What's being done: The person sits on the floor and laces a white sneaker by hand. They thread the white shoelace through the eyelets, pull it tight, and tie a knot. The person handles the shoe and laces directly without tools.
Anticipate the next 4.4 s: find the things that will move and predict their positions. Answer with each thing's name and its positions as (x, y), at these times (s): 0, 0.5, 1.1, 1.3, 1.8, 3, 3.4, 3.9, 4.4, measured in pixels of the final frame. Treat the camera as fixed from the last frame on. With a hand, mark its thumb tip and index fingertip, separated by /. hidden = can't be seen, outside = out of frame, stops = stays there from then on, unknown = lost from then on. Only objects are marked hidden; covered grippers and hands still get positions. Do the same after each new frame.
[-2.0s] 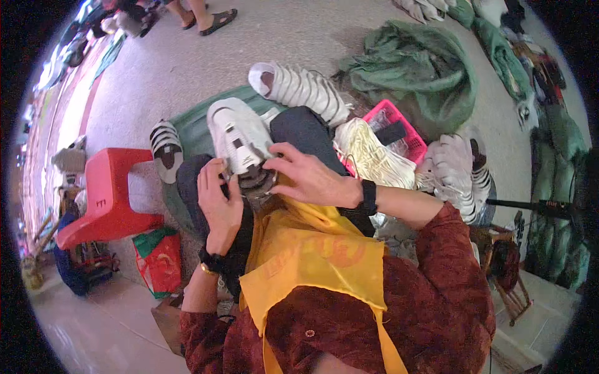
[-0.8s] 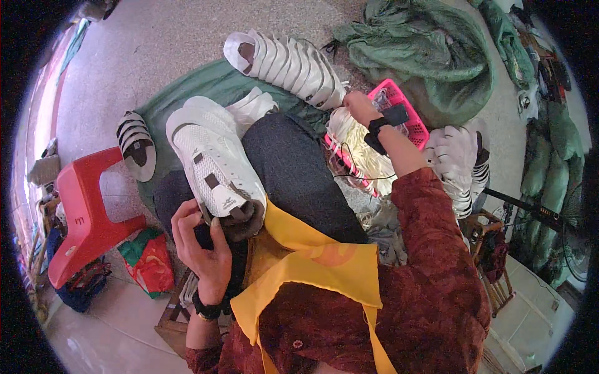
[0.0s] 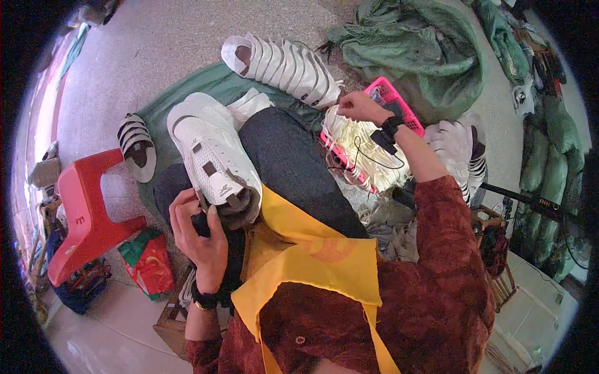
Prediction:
white sneaker with brown lining: (214, 161) (213, 175) (224, 220) stops
white flat shoelace: (335, 114) (324, 100) (291, 105) (147, 127) (207, 191) (233, 106) (230, 104) (255, 152) (225, 201)
left hand: (209, 207)/(201, 205) (207, 205)/(200, 205) (182, 197)/(174, 194) (149, 192)/(134, 193) (193, 186)/(200, 194) (92, 260)/(98, 256) (72, 270)/(74, 255) (133, 242)/(135, 253) (209, 208)/(206, 222)
right hand: (340, 112)/(342, 111) (316, 80)/(320, 89) outside (151, 116)/(162, 106) (228, 206)/(231, 189) (381, 38)/(382, 38) (392, 41)/(391, 42) (360, 42)/(363, 35) (241, 199)/(250, 197)

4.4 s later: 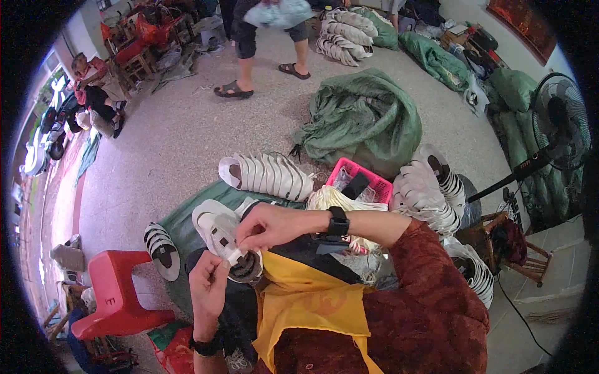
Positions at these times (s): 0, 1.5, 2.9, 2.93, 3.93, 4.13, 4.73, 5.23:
white flat shoelace: (234, 255) (236, 243) (223, 229) (223, 229) (222, 230) stops
left hand: (224, 262)/(223, 271) (225, 255)/(215, 256) (220, 237)/(209, 240) (220, 237)/(210, 239) (220, 236)/(210, 240) (220, 236)/(210, 240) (218, 241)/(211, 240) (216, 240)/(211, 237)
right hand: (242, 250)/(249, 252) (242, 239)/(245, 236) (232, 224)/(234, 221) (231, 224)/(234, 221) (228, 222)/(229, 221) (227, 225)/(227, 222) (227, 226)/(227, 223) (224, 230)/(221, 226)

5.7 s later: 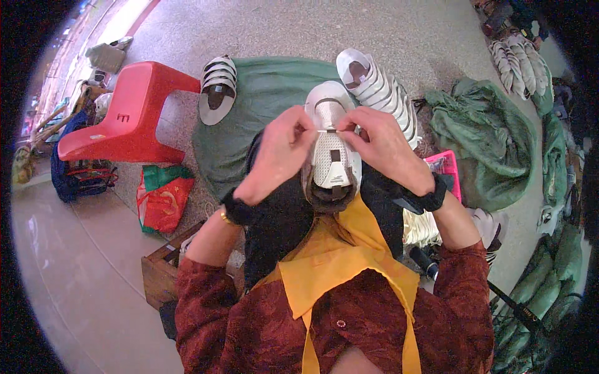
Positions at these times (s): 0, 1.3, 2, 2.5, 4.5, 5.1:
left hand: (308, 132)/(305, 129) (252, 154)/(254, 153) (218, 161)/(220, 155) (123, 194)/(120, 193) (291, 159)/(285, 158) (302, 137)/(298, 137)
right hand: (346, 136)/(348, 129) (370, 148)/(370, 143) (393, 159)/(392, 155) (461, 174)/(458, 168) (369, 143)/(366, 138) (359, 126)/(358, 122)

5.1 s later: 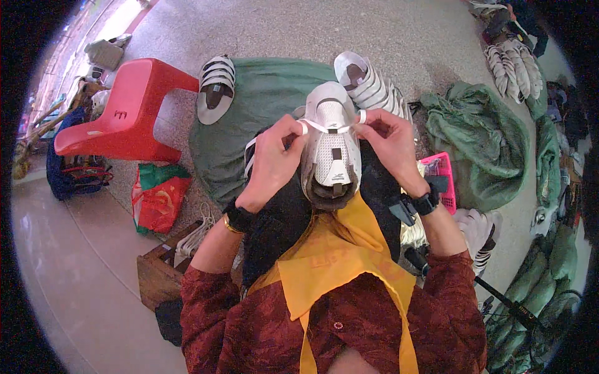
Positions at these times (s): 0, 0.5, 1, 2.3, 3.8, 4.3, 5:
left hand: (303, 136)/(299, 136) (305, 135)/(299, 136) (313, 124)/(311, 126) (316, 126)/(307, 126) (338, 141)/(320, 121) (336, 139)/(319, 121) (319, 140)/(312, 126)
right hand: (358, 126)/(358, 122) (354, 125)/(355, 122) (350, 128)/(353, 124) (350, 127)/(353, 125) (357, 139)/(355, 131) (350, 141)/(350, 134) (337, 162)/(337, 154)

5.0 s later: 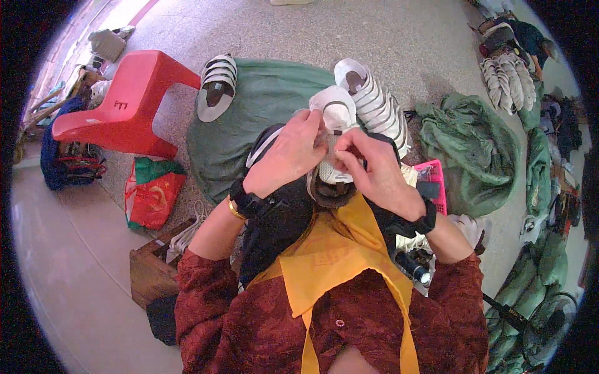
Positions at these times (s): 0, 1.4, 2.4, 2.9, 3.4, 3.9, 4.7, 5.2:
white sneaker with brown lining: (332, 148) (340, 135) (342, 149) (342, 149) (342, 149) (342, 149) (334, 148) (338, 145)
white flat shoelace: (339, 133) (269, 144) (336, 157) (341, 156) (343, 158) (360, 148) (337, 110) (371, 105)
left hand: (323, 140)/(316, 127) (310, 143)/(312, 135) (316, 158)/(318, 154) (328, 152)/(326, 153) (337, 158)/(335, 161) (360, 163)/(353, 163) (320, 146)/(310, 140) (324, 145)/(314, 139)
right hand: (340, 161)/(341, 154) (315, 149)/(323, 135) (353, 171)/(359, 168) (357, 164)/(358, 155) (358, 158)/(357, 151) (370, 154)/(364, 148) (359, 97)/(357, 94) unknown

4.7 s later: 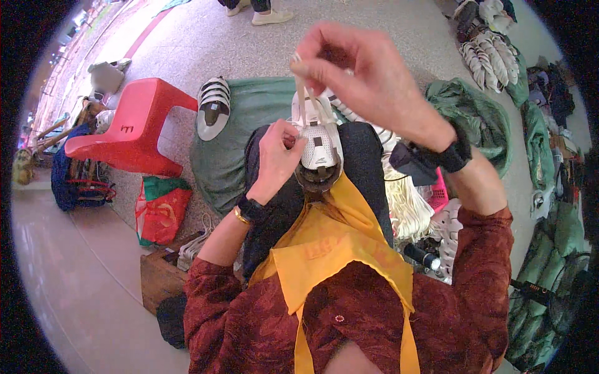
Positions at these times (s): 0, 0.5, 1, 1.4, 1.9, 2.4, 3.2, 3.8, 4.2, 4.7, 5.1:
white flat shoelace: (304, 98) (319, 81) (314, 78) (294, 63) (299, 60) (298, 74) (309, 69) (369, 103) (309, 147) (302, 133) (303, 133)
left hand: (303, 139)/(294, 135) (307, 137)/(297, 133) (297, 139)/(289, 136) (294, 135)/(291, 134) (319, 132)/(315, 122) (309, 133)/(301, 123) (296, 118)/(291, 114) (300, 124)/(287, 127) (244, 137)/(243, 152) (152, 162)/(161, 175) (168, 203)/(165, 213)

